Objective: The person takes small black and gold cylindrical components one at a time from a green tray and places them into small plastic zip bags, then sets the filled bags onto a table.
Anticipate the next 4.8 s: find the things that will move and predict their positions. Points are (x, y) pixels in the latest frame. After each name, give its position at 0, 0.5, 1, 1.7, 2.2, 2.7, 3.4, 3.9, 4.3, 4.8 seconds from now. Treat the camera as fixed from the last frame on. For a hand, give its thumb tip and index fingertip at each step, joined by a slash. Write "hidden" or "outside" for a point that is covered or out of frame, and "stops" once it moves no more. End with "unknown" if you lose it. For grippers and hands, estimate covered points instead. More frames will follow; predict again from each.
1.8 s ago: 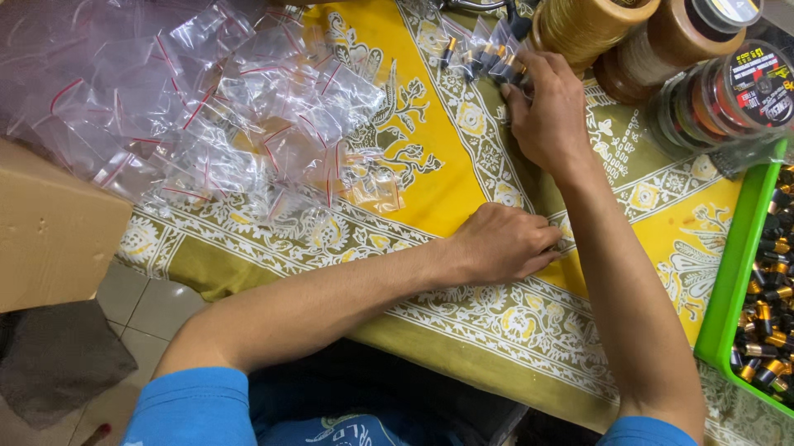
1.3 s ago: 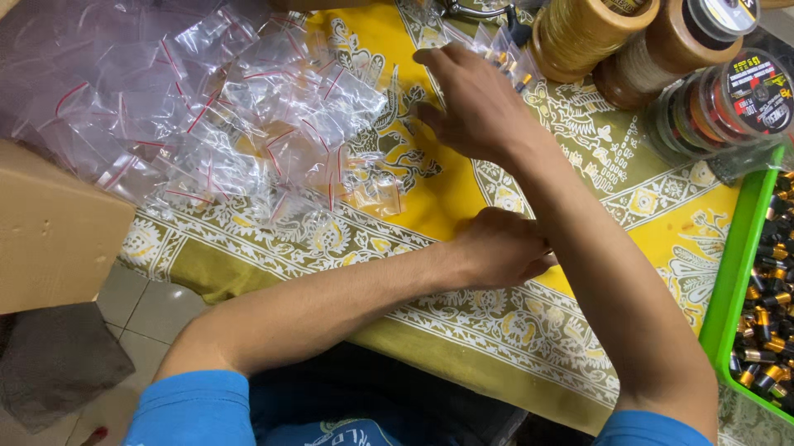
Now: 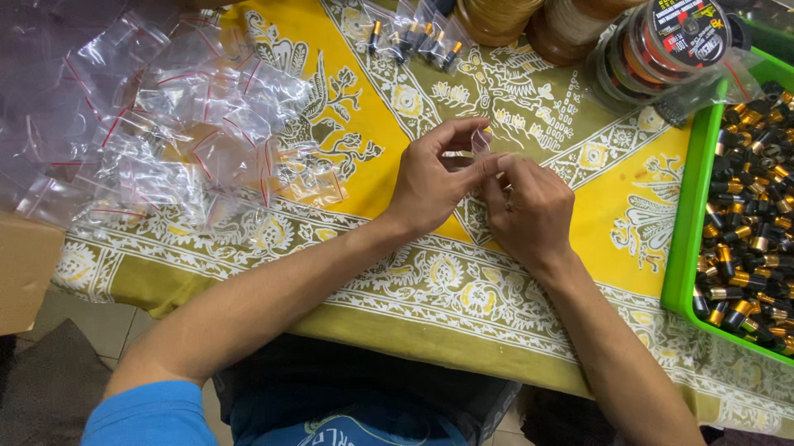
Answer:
small clear zip bag: (480, 141) (501, 170) (504, 174) (496, 178) (496, 182) (499, 181) (490, 183) (510, 185) (504, 187) (511, 183)
black and gold cylindrical component: hidden hidden hidden hidden (753, 193) (587, 158) (480, 190) (501, 192) (498, 194) (507, 186)
left hand: (507, 167)/(488, 128) (513, 193)/(511, 150) (501, 193)/(518, 154) (515, 206)/(509, 162) (519, 209)/(515, 163) (520, 209)/(514, 161) (515, 202)/(515, 163) (517, 187)/(518, 166) (511, 174)/(512, 171) (507, 172)/(510, 170)
right hand: (486, 172)/(490, 179) (523, 179)/(510, 166) (506, 179)/(498, 171) (773, 174)/(792, 161) (736, 191)/(757, 192) (589, 170)/(603, 152) (508, 193)/(501, 182) (527, 182)/(517, 175) (519, 183)/(522, 159) (526, 179)/(542, 150)

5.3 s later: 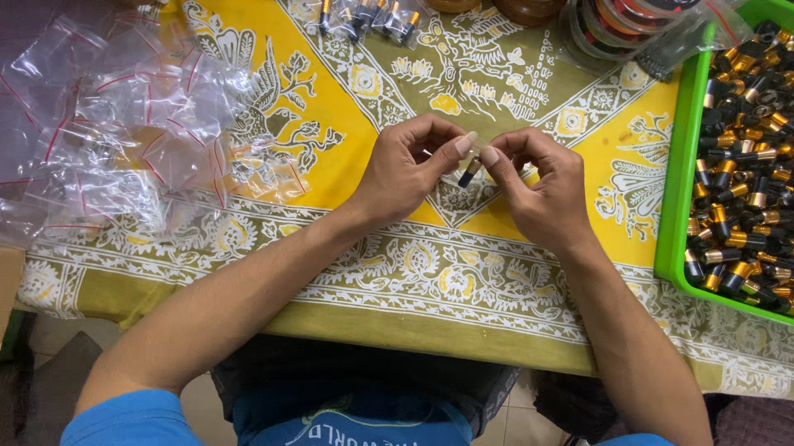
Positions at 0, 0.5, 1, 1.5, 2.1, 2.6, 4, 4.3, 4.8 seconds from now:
small clear zip bag: (473, 164) (473, 173) (470, 171) (469, 163) (468, 88) (427, 27) hidden (427, 30) (427, 30)
black and gold cylindrical component: (469, 172) (470, 183) (466, 181) (464, 172) (461, 95) (423, 32) hidden (426, 33) (426, 33)
small clear zip bag: hidden hidden hidden hidden hidden hidden (371, 27) (432, 75) (431, 118)
left hand: (470, 148)/(475, 146) (471, 155)/(475, 158) (472, 154)/(473, 159) (463, 143)/(467, 150) (484, 189)/(452, 197) (485, 208)/(457, 208) (441, 156)/(442, 166) (434, 110)/(426, 89) (464, 137)/(445, 100)
right hand: (485, 157)/(488, 157) (484, 163)/(483, 165) (481, 161)/(478, 164) (492, 156)/(495, 160) (483, 77)/(480, 81) (435, 17)/(449, 19) (381, 36)/(393, 4) (465, 125)/(483, 103) (470, 163)/(480, 146)

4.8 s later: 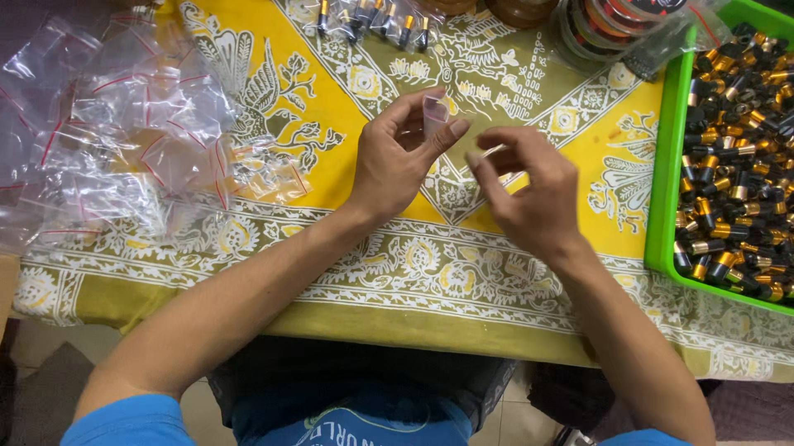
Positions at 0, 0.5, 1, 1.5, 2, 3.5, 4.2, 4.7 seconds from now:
small clear zip bag: (434, 116) (451, 139) (453, 150) (457, 155) (457, 153) (464, 159) (473, 163) (473, 168)
black and gold cylindrical component: hidden hidden hidden hidden (728, 143) (452, 169) (466, 171) (470, 178)
left hand: (468, 135)/(447, 99) (480, 160)/(470, 121) (483, 173)/(473, 129) (484, 179)/(474, 129) (484, 178)/(475, 128) (490, 191)/(487, 144) (477, 150)/(480, 150) (477, 152)/(487, 150)
right hand: (472, 160)/(481, 144) (757, 108)/(766, 129) (728, 132)/(744, 136) (708, 155)/(732, 146) (728, 141)/(746, 130) (493, 154)/(488, 145) (494, 160)/(508, 140) (489, 160)/(489, 159)

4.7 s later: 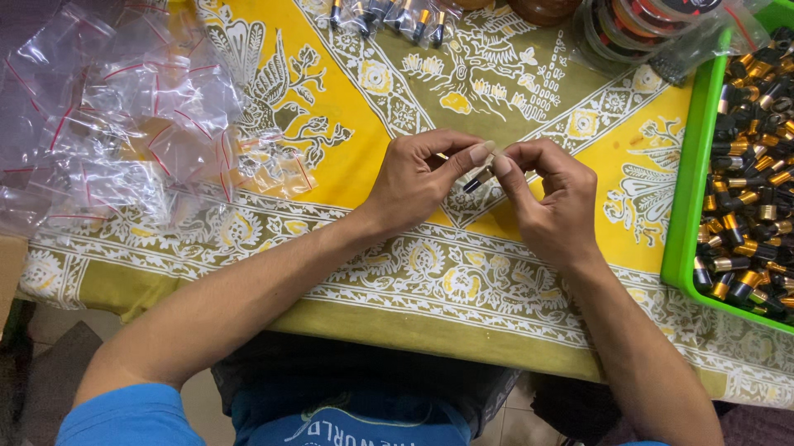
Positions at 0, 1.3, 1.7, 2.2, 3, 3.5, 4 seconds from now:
small clear zip bag: (481, 171) (476, 166) (476, 129) (455, 21) (452, 30) stops
black and gold cylindrical component: (478, 181) (468, 178) (473, 141) (455, 35) (449, 38) stops
small clear zip bag: hidden hidden hidden (285, 176) (285, 176) (326, 159) (505, 168)
left hand: (486, 154)/(496, 153) (469, 144)/(477, 148) (462, 139)/(451, 125) (494, 199)/(469, 201) (495, 309)/(460, 288) (481, 276)/(458, 265) (480, 198)/(496, 142)
right hand: (499, 163)/(499, 163) (495, 167)/(494, 172) (501, 135)/(499, 131) (473, 15)/(475, 35) (310, 217)/(289, 146) (332, 167)/(332, 158) (514, 164)/(517, 167)

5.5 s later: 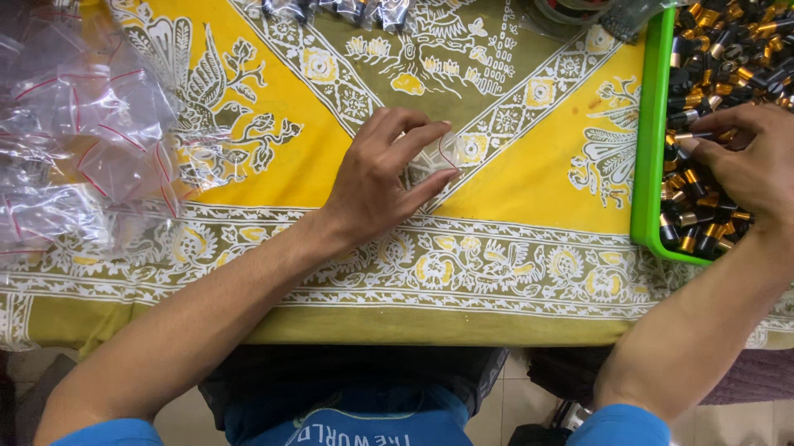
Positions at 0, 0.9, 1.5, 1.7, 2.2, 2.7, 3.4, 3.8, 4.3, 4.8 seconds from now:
small clear zip bag: (437, 155) (435, 148) (437, 151) (440, 151) (437, 153) (445, 160) (444, 165) (444, 173) (444, 163) (424, 121)
black and gold cylindrical component: (689, 139) (499, 133) (460, 146) (414, 164) (409, 166) (435, 170) (434, 176) (437, 185) (435, 174) (417, 134)
left hand: (457, 174)/(446, 132) (455, 169)/(441, 120) (456, 173)/(447, 125) (459, 173)/(445, 125) (456, 166)/(451, 138) (444, 151)/(447, 149) (444, 155)/(454, 153) (446, 156)/(448, 160) (435, 145)/(437, 152) (383, 104)/(406, 119)
right hand: (682, 144)/(696, 132) (492, 148)/(491, 130) (467, 157)/(479, 141) (458, 166)/(471, 136) (466, 152)/(462, 148) (470, 154)/(478, 130) (459, 158)/(458, 156) (462, 160)/(462, 166) (474, 158)/(485, 159) (451, 119)/(454, 117)

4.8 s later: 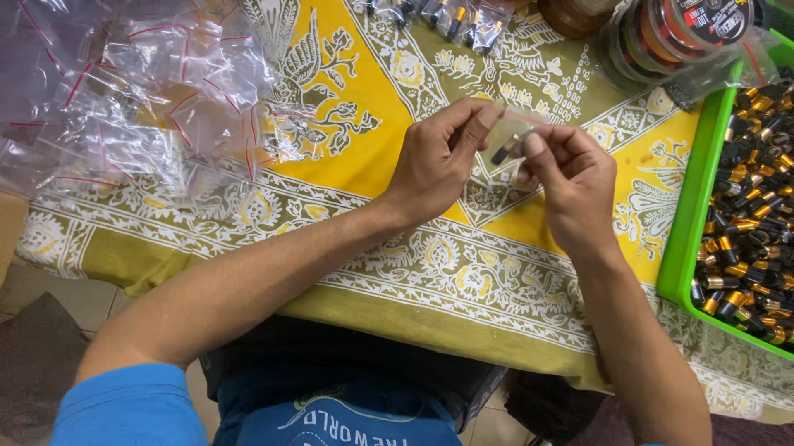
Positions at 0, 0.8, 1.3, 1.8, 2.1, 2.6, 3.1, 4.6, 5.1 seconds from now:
small clear zip bag: (512, 139) (506, 36) stops
black and gold cylindrical component: (505, 150) (502, 42) stops
small clear zip bag: hidden (291, 135) (291, 135) (302, 135) (395, 96) (498, 128) (492, 138) (503, 165) (504, 166)
black and gold cylindrical component: hidden hidden hidden hidden hidden hidden hidden (657, 141) (547, 170)
left hand: (491, 116)/(502, 134) (506, 183)/(497, 181) (506, 197)/(487, 199) (489, 203)/(471, 213) (502, 194)/(489, 195) (498, 151)/(497, 97) (509, 164)/(505, 112) (526, 191)/(524, 138) (524, 193)/(526, 140)
right hand: (529, 143)/(530, 141) (524, 36)/(527, 43) (371, 70)/(381, 60) (321, 128)/(321, 122) (403, 105)/(408, 83) (494, 135)/(504, 129) (555, 119)/(562, 124) (652, 156)/(660, 138) (546, 176)/(544, 157)

